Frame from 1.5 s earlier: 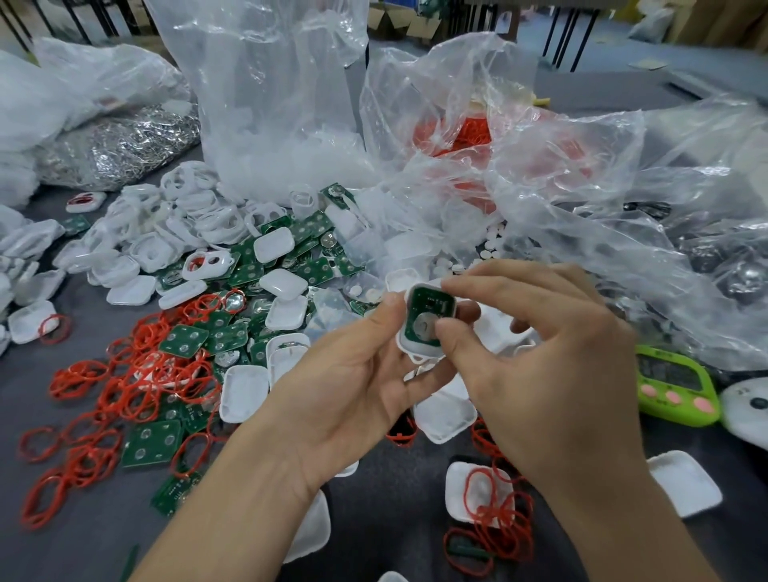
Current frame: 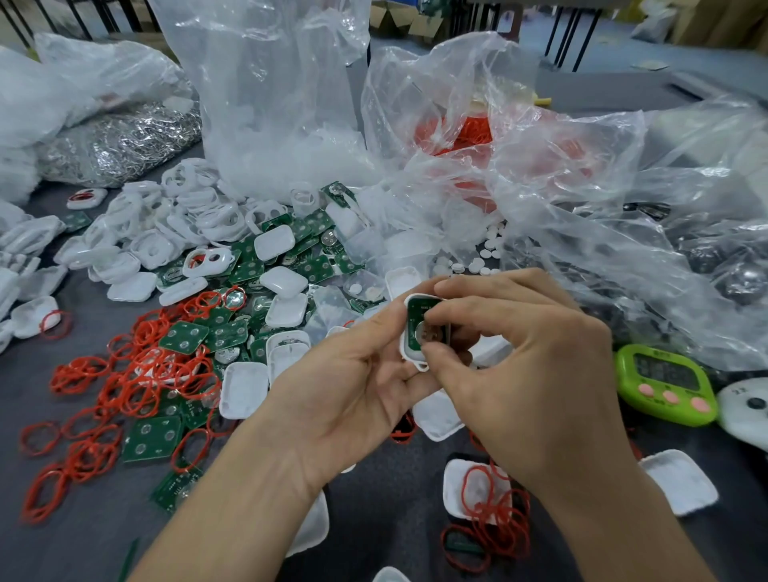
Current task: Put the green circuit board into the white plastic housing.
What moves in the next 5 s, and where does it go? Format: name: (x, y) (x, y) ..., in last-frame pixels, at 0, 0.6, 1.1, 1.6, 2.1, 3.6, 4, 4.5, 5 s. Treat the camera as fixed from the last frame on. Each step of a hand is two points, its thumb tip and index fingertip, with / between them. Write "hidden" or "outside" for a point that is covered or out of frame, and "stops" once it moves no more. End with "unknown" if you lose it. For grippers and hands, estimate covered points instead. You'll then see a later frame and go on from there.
left hand: (409, 304)/(451, 295) (409, 306)/(450, 299) (409, 305)/(451, 296) (418, 310)/(463, 305) (418, 313)/(457, 306) (411, 311)/(458, 317) (415, 310)/(458, 306) (415, 311)/(453, 304) (444, 364)/(451, 314)
right hand: (429, 342)/(429, 313) (423, 345)/(428, 319) (464, 304)/(458, 280) (457, 311)/(442, 302) (439, 337)/(441, 317) (491, 295)/(482, 282) (453, 303)/(441, 303) (452, 312)/(437, 306) (448, 318)/(436, 310)

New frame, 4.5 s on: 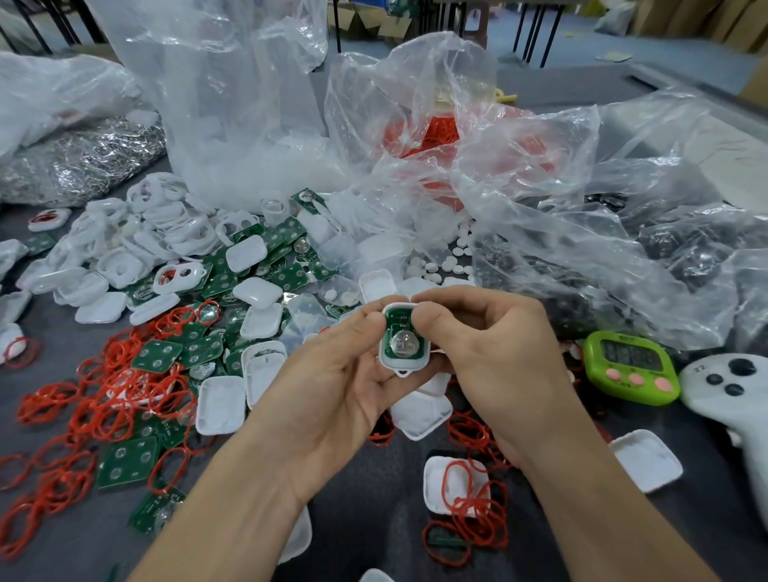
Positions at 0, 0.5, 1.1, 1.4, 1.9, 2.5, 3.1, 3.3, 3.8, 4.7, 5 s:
white plastic housing with red-rimmed black face: (404, 338) (402, 343) (400, 345) (403, 348) (406, 349) (390, 343) (393, 346) (393, 346) (392, 345) (387, 339) (377, 338)
green circuit board with coin battery: (404, 334) (402, 337) (398, 337) (400, 340) (398, 344) (390, 337) (393, 341) (393, 341) (392, 339) (389, 334) (378, 334)
left hand: (386, 314)/(423, 304) (416, 364)/(420, 315) (423, 359)/(425, 316) (422, 358)/(427, 324) (431, 367)/(426, 331) (402, 360)/(409, 315) (404, 361)/(418, 320) (409, 361)/(414, 320) (407, 355)/(414, 321) (390, 338)/(397, 310) (379, 340)/(394, 307)
right hand: (421, 313)/(407, 308) (419, 318)/(406, 312) (407, 318)/(404, 313) (406, 326)/(409, 321) (404, 327)/(405, 326) (426, 316)/(406, 318) (421, 329)/(407, 314) (424, 325)/(411, 312) (404, 322)/(406, 313) (533, 269)/(527, 266) (533, 348)/(506, 325)

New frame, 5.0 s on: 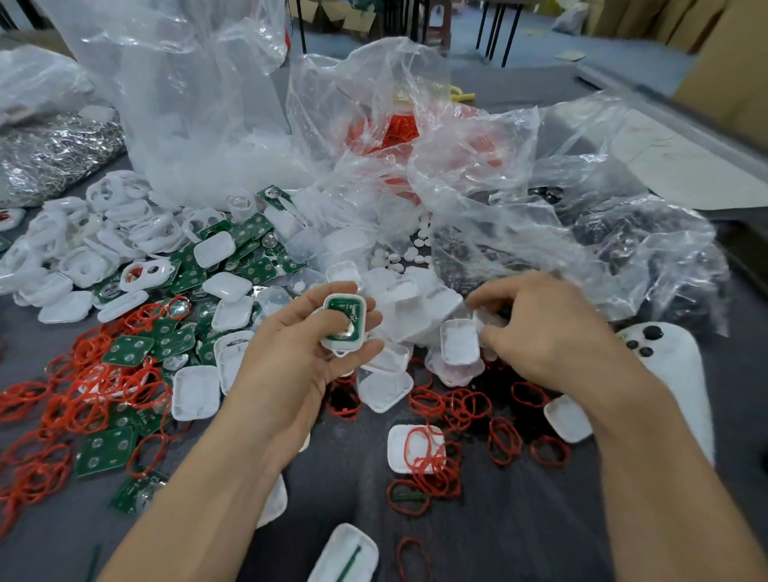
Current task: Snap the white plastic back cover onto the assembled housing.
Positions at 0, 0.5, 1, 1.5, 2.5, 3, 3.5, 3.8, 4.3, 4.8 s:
white plastic housing with red-rimmed black face: (343, 323) (351, 326) (353, 329) (357, 326) (353, 316) (360, 322) (359, 319) (364, 318) (353, 303) (372, 326)
white plastic back cover: (491, 324) (411, 304) (354, 322) (359, 317) (352, 307) (357, 316) (357, 311) (363, 312) (353, 298) hidden
left hand: (346, 324)/(357, 294) (351, 325)/(365, 295) (342, 299)/(371, 293) (356, 328)/(382, 285) (353, 306)/(369, 272) (366, 316)/(370, 288) (357, 309)/(357, 279) (367, 332)/(370, 315) (363, 319)/(366, 313) (363, 319)/(390, 303)
right hand: (485, 326)/(461, 307) (399, 327)/(400, 260) (360, 345)/(346, 278) (363, 347)/(351, 288) (365, 300)/(351, 295) (368, 304)/(366, 273) (369, 324)/(362, 321) (369, 328)/(364, 321) (349, 318)/(343, 302) (369, 319)/(345, 323)

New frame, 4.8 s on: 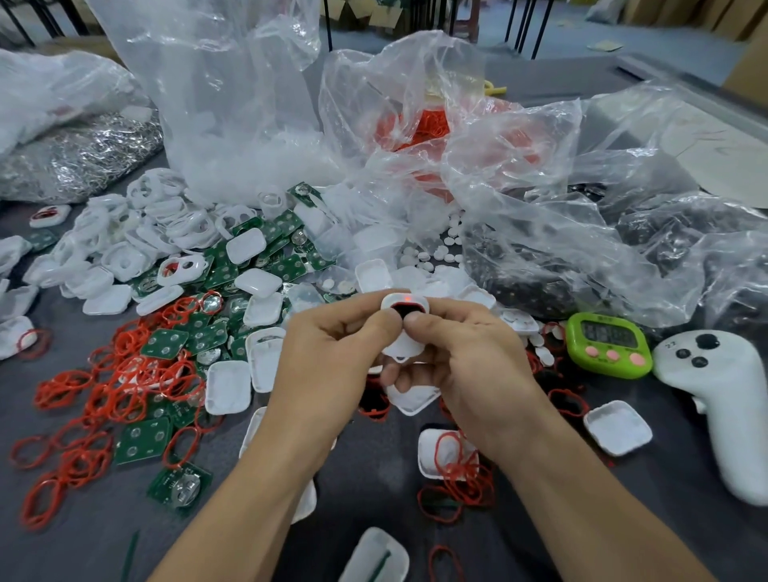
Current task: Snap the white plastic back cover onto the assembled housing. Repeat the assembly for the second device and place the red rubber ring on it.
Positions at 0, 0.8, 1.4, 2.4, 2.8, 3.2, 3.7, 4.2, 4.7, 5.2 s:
white plastic housing with red-rimmed black face: (404, 326) (406, 325) (411, 339) (398, 330) (406, 330) (401, 329) (407, 322) (565, 456) (599, 517) (599, 517)
left hand: (396, 319)/(423, 303) (415, 319)/(424, 313) (398, 312)/(424, 325) (394, 328)/(416, 314) (399, 325)/(428, 311) (398, 316)/(422, 307) (414, 319)/(429, 315) (434, 342)/(450, 311) (447, 325)/(436, 258) (382, 329)/(397, 240)
right hand: (401, 319)/(377, 322) (406, 361)/(375, 341) (412, 312)/(383, 343) (400, 325)/(376, 343) (407, 315)/(381, 332) (398, 329)/(375, 332) (405, 345)/(380, 339) (565, 443)/(563, 441) (576, 274)/(540, 260) (466, 269)/(435, 258)

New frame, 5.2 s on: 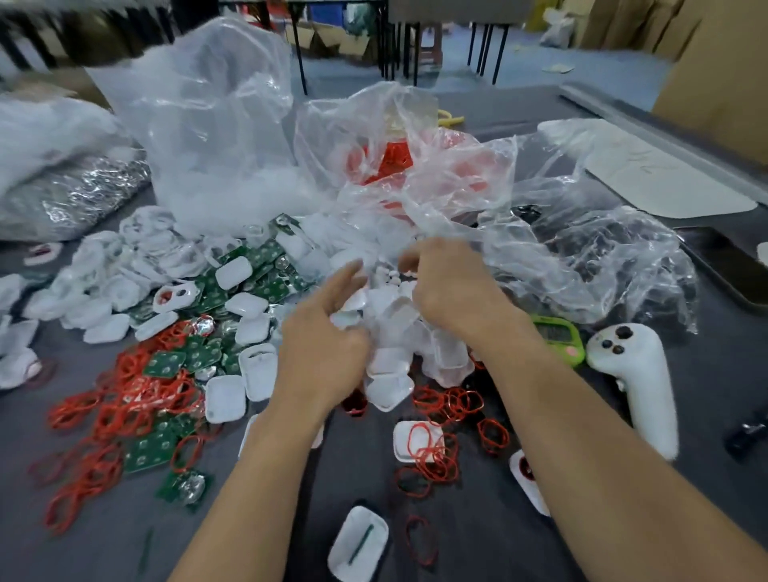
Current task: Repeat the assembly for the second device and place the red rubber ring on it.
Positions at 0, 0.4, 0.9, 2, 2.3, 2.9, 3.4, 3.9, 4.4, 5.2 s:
white housing shell with cutouts: (175, 296) (175, 296) (175, 296) (175, 296) (169, 300) (327, 314) (320, 334) (315, 337) (330, 329) (345, 336)
clear plastic bag of black parts: (560, 252) (560, 252) (560, 252) (560, 252) (560, 252) (560, 252) (560, 252) (560, 252) (542, 234) (514, 229)
left hand: (357, 338)/(366, 262) (274, 335)/(258, 264) (267, 352)/(263, 282) (254, 335)/(271, 305) (197, 337)/(219, 331) (303, 307)/(300, 286) (318, 312)/(345, 321) (289, 299)/(337, 320) (312, 292)/(353, 317) (325, 298)/(366, 316)
right hand: (427, 283)/(401, 275) (372, 297)/(347, 261) (341, 326)/(332, 312) (303, 278)/(272, 253) (159, 313)/(143, 294) (316, 309)/(308, 289) (384, 312)/(382, 319) (475, 360)/(457, 342) (545, 209)/(527, 213) (537, 168)/(522, 157)

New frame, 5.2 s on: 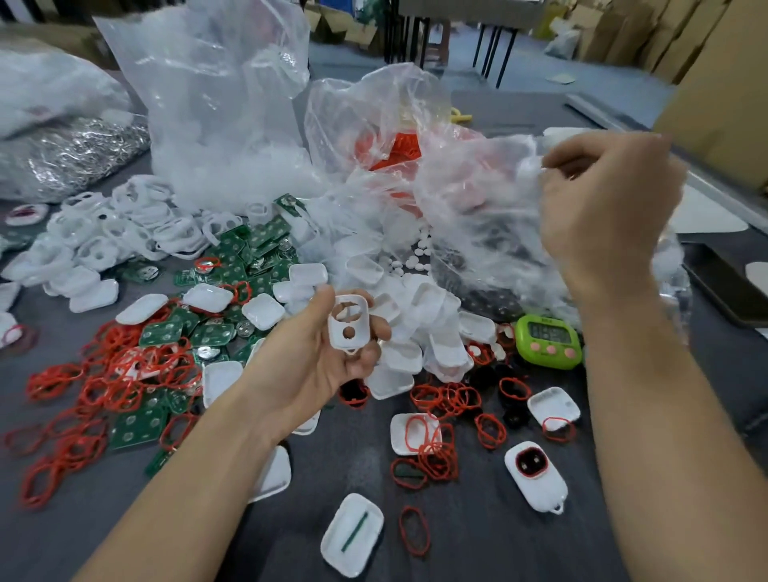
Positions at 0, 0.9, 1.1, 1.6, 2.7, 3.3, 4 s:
white housing shell with cutouts: (349, 323) (343, 322) (344, 326) (354, 338) (346, 334) (348, 332) (362, 334)
small black oval face piece: hidden hidden hidden (394, 291) (374, 322) (373, 318) (359, 322)
clear plastic bag of black parts: (528, 228) (543, 245) stops
left hand: (332, 282)/(373, 304) (329, 284)/(368, 306) (330, 285)/(370, 308) (344, 294)/(373, 322) (361, 334)/(359, 320) (360, 337)/(367, 309) (371, 342)/(385, 314)
right hand: (557, 168)/(543, 156) (491, 251)/(480, 263) (499, 251)/(490, 259) (389, 293)/(387, 260) (381, 299)/(374, 314) (382, 306)/(378, 306) (362, 312)/(371, 315)

